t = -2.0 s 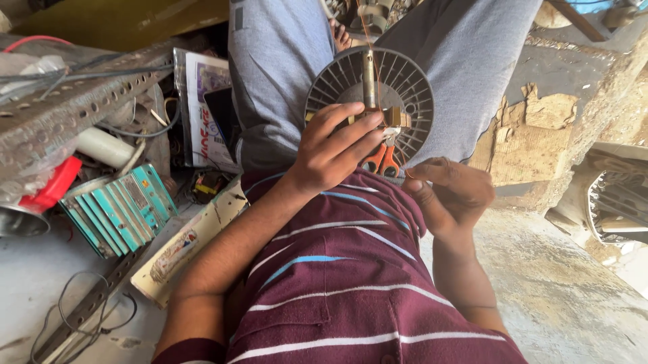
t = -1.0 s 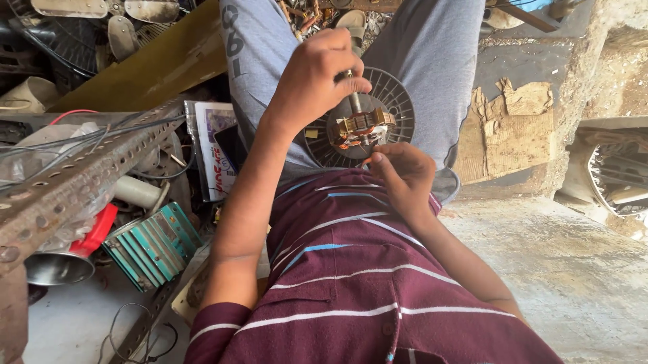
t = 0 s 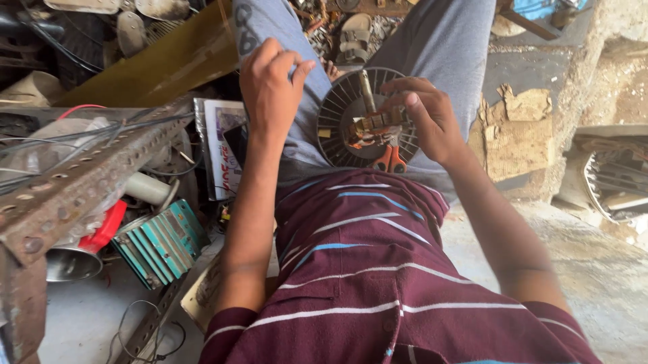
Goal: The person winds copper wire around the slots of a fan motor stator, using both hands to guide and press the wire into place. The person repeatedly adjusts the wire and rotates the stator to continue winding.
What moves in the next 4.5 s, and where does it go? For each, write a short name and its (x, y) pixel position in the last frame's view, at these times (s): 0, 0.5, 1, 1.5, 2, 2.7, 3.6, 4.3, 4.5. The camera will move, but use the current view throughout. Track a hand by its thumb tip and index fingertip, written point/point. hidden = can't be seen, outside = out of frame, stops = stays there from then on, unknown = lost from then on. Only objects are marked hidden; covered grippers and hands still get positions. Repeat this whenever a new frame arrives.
fan motor stator with metal shaft: (377, 123) (378, 115) (372, 116) (367, 118) (368, 119) (359, 112) (360, 113) stops
thin copper wire: (367, 142) (374, 110) (373, 109) (372, 108) (370, 107) (365, 93) stops
left hand: (315, 66)/(297, 64) (369, 123)/(361, 115) (369, 132)/(366, 118) (377, 107)/(370, 107) (352, 127)/(353, 102) (352, 111)/(349, 105) (355, 117)/(349, 118) stops
right hand: (411, 97)/(384, 104) (392, 123)/(398, 102) (378, 120)/(382, 102) (380, 121)/(383, 106) (391, 115)/(379, 112) (378, 117)/(367, 109) (371, 107)/(365, 110) stops

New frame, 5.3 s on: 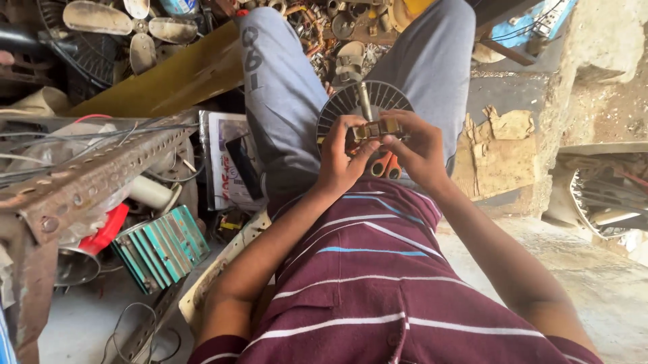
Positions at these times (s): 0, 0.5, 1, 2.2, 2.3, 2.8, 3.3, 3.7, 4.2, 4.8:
fan motor stator with metal shaft: (374, 128) (374, 130) (375, 136) (377, 132) (376, 137) (377, 131) (385, 137) (379, 131) (376, 126) (375, 132)
thin copper wire: hidden hidden (368, 154) (374, 150) (377, 154) (371, 152) (377, 152) (377, 148) (377, 143) (365, 152)
left hand: (375, 141)/(363, 125) (379, 142)/(366, 127) (369, 94)/(362, 90) (386, 98)/(375, 92) (371, 94)/(360, 91) (368, 178)/(365, 167) (395, 112)/(383, 106) (399, 115)/(386, 105) (384, 98)/(370, 93) (355, 98)/(338, 99)
right hand: (386, 140)/(384, 121) (381, 144)/(382, 123) (407, 128)/(382, 122) (388, 155)/(387, 156) (398, 145)/(397, 143) (408, 101)/(382, 107) (383, 151)/(387, 149) (402, 122)/(407, 98) (385, 148)/(392, 143) (394, 119)/(376, 118)

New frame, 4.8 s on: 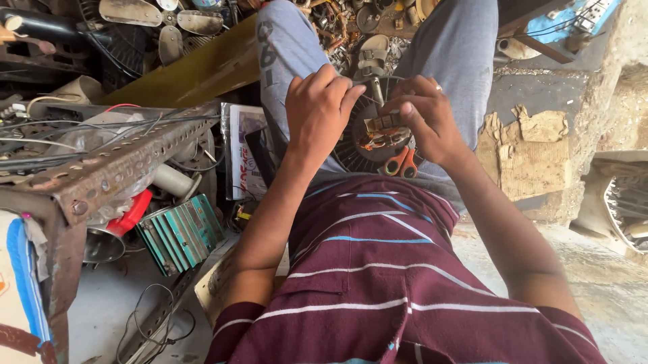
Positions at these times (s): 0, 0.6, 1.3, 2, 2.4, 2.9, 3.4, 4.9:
fan motor stator with metal shaft: (386, 123) (387, 120) (391, 120) (391, 122) (384, 121) (399, 122) (399, 117) (388, 97)
thin copper wire: (375, 144) (378, 142) (384, 137) (387, 140) (378, 142) (401, 136) (406, 141) hidden
left hand: (366, 88)/(350, 89) (367, 161)/(365, 165) (366, 109)/(358, 112) (414, 75)/(403, 74) (412, 91)/(399, 79) (420, 118)/(404, 104) (419, 96)/(406, 85) (392, 99)/(390, 85)
right hand: (404, 110)/(387, 109) (387, 163)/(383, 149) (414, 76)/(393, 101) (395, 147)/(400, 144) (395, 114)/(403, 95) (406, 145)/(411, 145) (405, 143)/(403, 144) (415, 122)/(419, 104)

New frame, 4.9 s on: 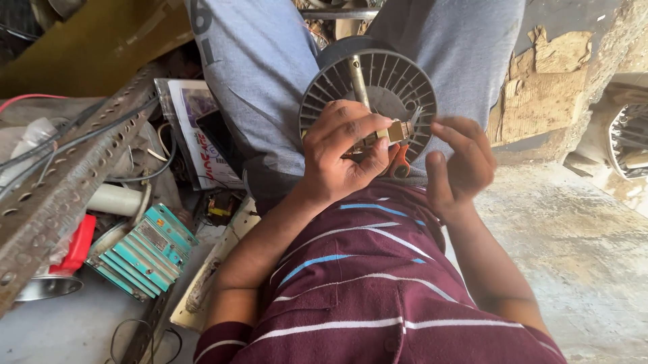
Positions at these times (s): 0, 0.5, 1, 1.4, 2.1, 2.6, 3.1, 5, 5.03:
fan motor stator with metal shaft: (381, 132) (389, 148) (371, 140) (375, 141) (373, 138) (367, 136) (368, 131) (365, 161) (364, 158)
thin white tool with blue end: hidden hidden outside (441, 134) (449, 101) (446, 105) (451, 96) hidden hidden
left hand: (386, 136)/(384, 120) (389, 153)/(386, 148) (371, 149)/(365, 143) (391, 173)/(368, 150) (387, 156)/(367, 149) (385, 148)/(365, 146) (388, 148)/(367, 144) (356, 103)/(341, 94) (355, 100)/(336, 93)
right hand: (415, 149)/(421, 128) outside outside (485, 117)/(465, 114) (521, 66)/(479, 95) (509, 74)/(472, 90) (503, 67)/(473, 76) outside outside

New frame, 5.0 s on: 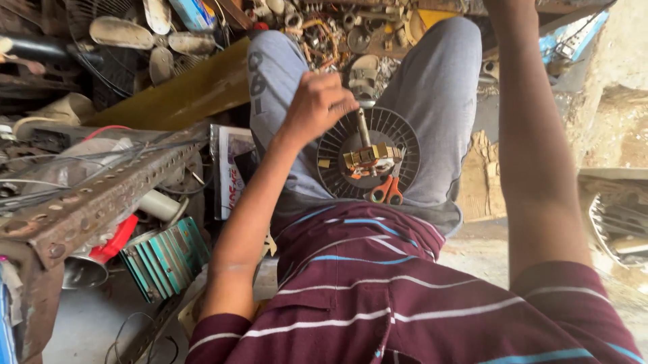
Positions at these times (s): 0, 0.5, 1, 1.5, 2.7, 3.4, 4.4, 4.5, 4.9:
fan motor stator with metal shaft: (369, 156) (371, 157) (365, 152) (365, 152) (375, 147) (378, 145) (384, 148) (384, 148) (371, 148)
thin copper wire: (364, 172) (364, 174) (356, 172) (367, 170) (371, 164) (370, 166) (386, 168) (382, 167) (366, 167)
left hand: (361, 109)/(348, 107) (343, 99)/(315, 105) (347, 194)/(343, 189) (358, 205)/(353, 207) (371, 115)/(358, 110) (360, 186)/(357, 192) (384, 197)/(383, 185) (381, 201)/(379, 196) (374, 99)/(365, 96)
right hand: (471, 2)/(475, 3) (380, 128)/(376, 140) (380, 136)/(368, 139) (378, 144)/(374, 131) (405, 138)/(398, 122) (400, 133)/(397, 129) (405, 132)/(400, 132) (395, 170)/(389, 160) (382, 168)/(386, 167)

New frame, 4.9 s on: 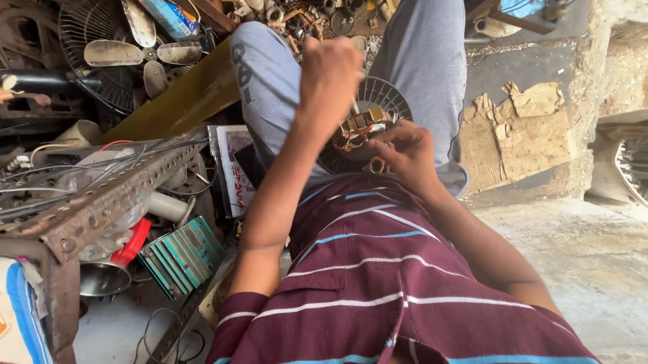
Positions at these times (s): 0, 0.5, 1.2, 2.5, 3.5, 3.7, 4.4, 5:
thin copper wire: (359, 142) (368, 133) (363, 141) (371, 136) (366, 135) (367, 138) (365, 137) (361, 139)
left hand: (360, 70)/(350, 68) (372, 174)/(373, 159) (361, 77)/(347, 75) (361, 142)/(357, 137) (354, 130)/(340, 133) (361, 145)/(350, 146) (358, 164)/(354, 172) (351, 87)/(342, 87)
right hand: (376, 140)/(380, 139) (388, 101)/(381, 106) (386, 107)/(380, 107) (380, 86)/(370, 102) (378, 88)/(373, 104) (388, 92)/(378, 90) (378, 156)/(369, 148) (386, 91)/(377, 102)

